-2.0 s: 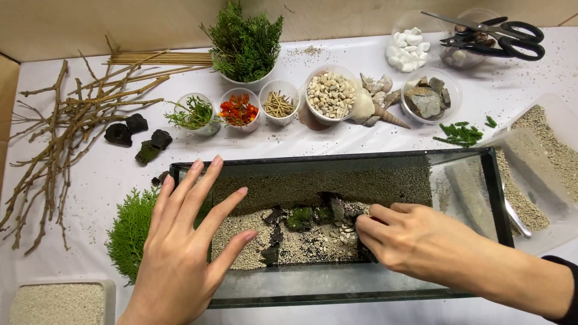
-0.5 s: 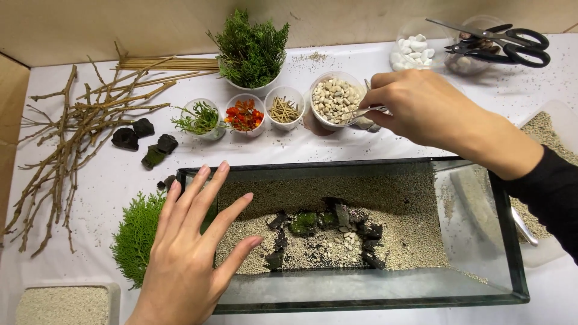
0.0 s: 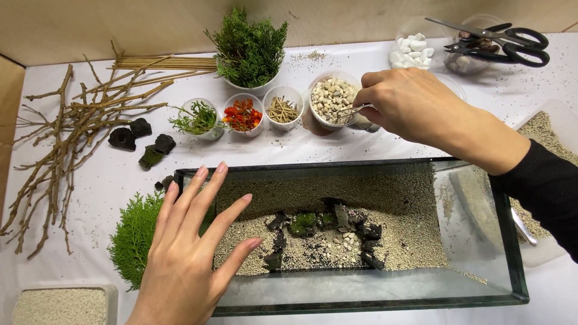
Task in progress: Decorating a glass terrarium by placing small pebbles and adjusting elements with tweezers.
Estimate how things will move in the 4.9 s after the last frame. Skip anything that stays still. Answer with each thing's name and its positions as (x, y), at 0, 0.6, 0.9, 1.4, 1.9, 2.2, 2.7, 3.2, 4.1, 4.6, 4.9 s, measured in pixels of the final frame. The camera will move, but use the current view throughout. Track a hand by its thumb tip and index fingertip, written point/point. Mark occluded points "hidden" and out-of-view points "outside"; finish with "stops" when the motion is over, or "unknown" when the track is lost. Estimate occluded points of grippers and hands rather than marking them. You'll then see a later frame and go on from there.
metal tweezers: (358, 108) (354, 109) (355, 108) (387, 200) (370, 237) (366, 184) (360, 102) (358, 100) (355, 108) (353, 108) (366, 108)
small cream pebble: hidden hidden (337, 113) (357, 198) hidden hidden hidden hidden hidden hidden hidden
right hand: (360, 112)/(358, 109) (357, 109)/(359, 110) (361, 106)/(364, 106) (420, 199)/(395, 194) (423, 241)/(391, 229) (407, 203)/(388, 183) (365, 105)/(362, 98) (358, 102)/(354, 95) (358, 108)/(359, 108) (359, 106)/(363, 112) (373, 111)/(372, 104)

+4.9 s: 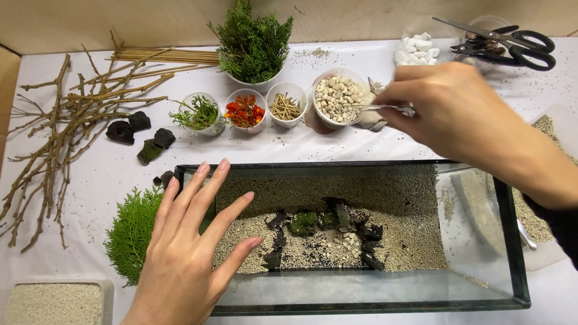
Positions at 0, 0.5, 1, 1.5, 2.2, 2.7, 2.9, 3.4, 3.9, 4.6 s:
metal tweezers: (372, 107) (374, 231) (353, 233) (351, 234) (350, 231) (350, 230) (348, 232) (347, 232) hidden hidden
right hand: (378, 112)/(378, 104) (411, 247)/(399, 234) (368, 241)/(380, 245) (369, 245)/(376, 247) (367, 240)/(373, 241) (368, 237)/(373, 241) (367, 239)/(370, 242) (366, 238)/(368, 243) (363, 239)/(368, 242) (378, 253)/(382, 252)

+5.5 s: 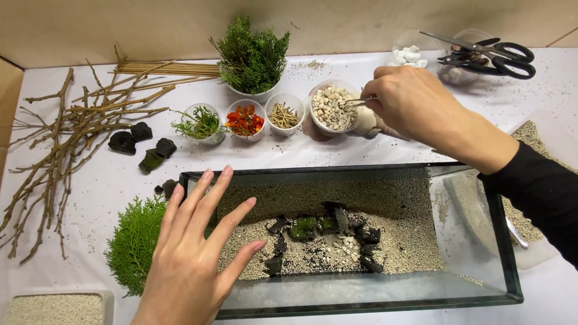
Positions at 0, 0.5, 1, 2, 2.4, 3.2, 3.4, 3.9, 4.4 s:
metal tweezers: (359, 101) (356, 100) (352, 100) (348, 194) (346, 236) (344, 235) (344, 235) (343, 237) (345, 240)
right hand: (363, 100)/(363, 97) (358, 99)/(360, 97) (358, 94)/(368, 101) (382, 251)/(378, 243) (363, 246)/(374, 245) (363, 244)/(376, 244) (363, 244)/(377, 245) (363, 243)/(376, 245) (360, 253)/(374, 249)

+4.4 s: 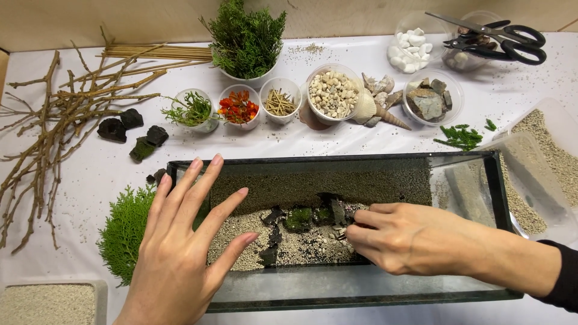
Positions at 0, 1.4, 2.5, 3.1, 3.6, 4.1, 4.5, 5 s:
metal tweezers: (343, 234) (365, 82) (353, 82) (399, 106) (367, 223) (363, 217) (366, 214) (374, 208)
left hand: (255, 237)/(246, 190) (259, 242)/(250, 195) (288, 265)/(280, 222) (284, 265)/(277, 221) stops
right hand: (358, 247)/(373, 243) (369, 84)/(366, 77) (358, 78)/(359, 79) (408, 124)/(407, 116) (391, 230)/(375, 222) (377, 230)/(382, 228) (382, 226)/(385, 225) (412, 221)/(388, 201)

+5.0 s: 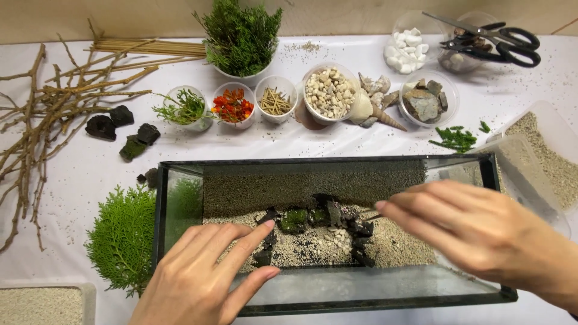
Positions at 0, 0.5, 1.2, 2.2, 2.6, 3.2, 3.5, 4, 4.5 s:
metal tweezers: (370, 214) (361, 88) (354, 91) (335, 226) hidden hidden hidden hidden hidden
left hand: (278, 271)/(270, 224) (279, 270)/(269, 225) (279, 269)/(271, 224) (267, 260)/(267, 229) stops
right hand: (408, 227)/(384, 207) (369, 89)/(367, 85) (358, 89)/(362, 91) (367, 239)/(349, 226) (316, 236)/(311, 237) (293, 232)/(298, 234) (291, 232)/(296, 235) (292, 233)/(296, 233) (291, 232)/(293, 230)

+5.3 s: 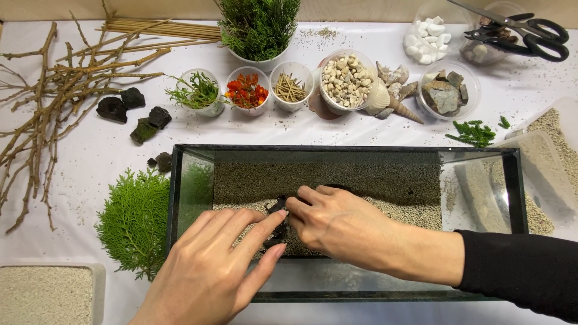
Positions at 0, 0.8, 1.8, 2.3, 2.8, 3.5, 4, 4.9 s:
metal tweezers: hidden hidden (368, 65) (364, 63) (406, 64) hidden hidden hidden
left hand: (282, 245)/(281, 215) (281, 247)/(282, 217) (299, 247)/(289, 217) (294, 248)/(289, 217) (291, 249)/(286, 217) stops
right hand: (299, 222)/(304, 221) (391, 171)/(348, 164) (369, 69)/(367, 62) (372, 62)/(369, 60) (417, 74)/(410, 63) (375, 222)/(360, 217) (374, 223)/(367, 225) (370, 228)/(370, 231)

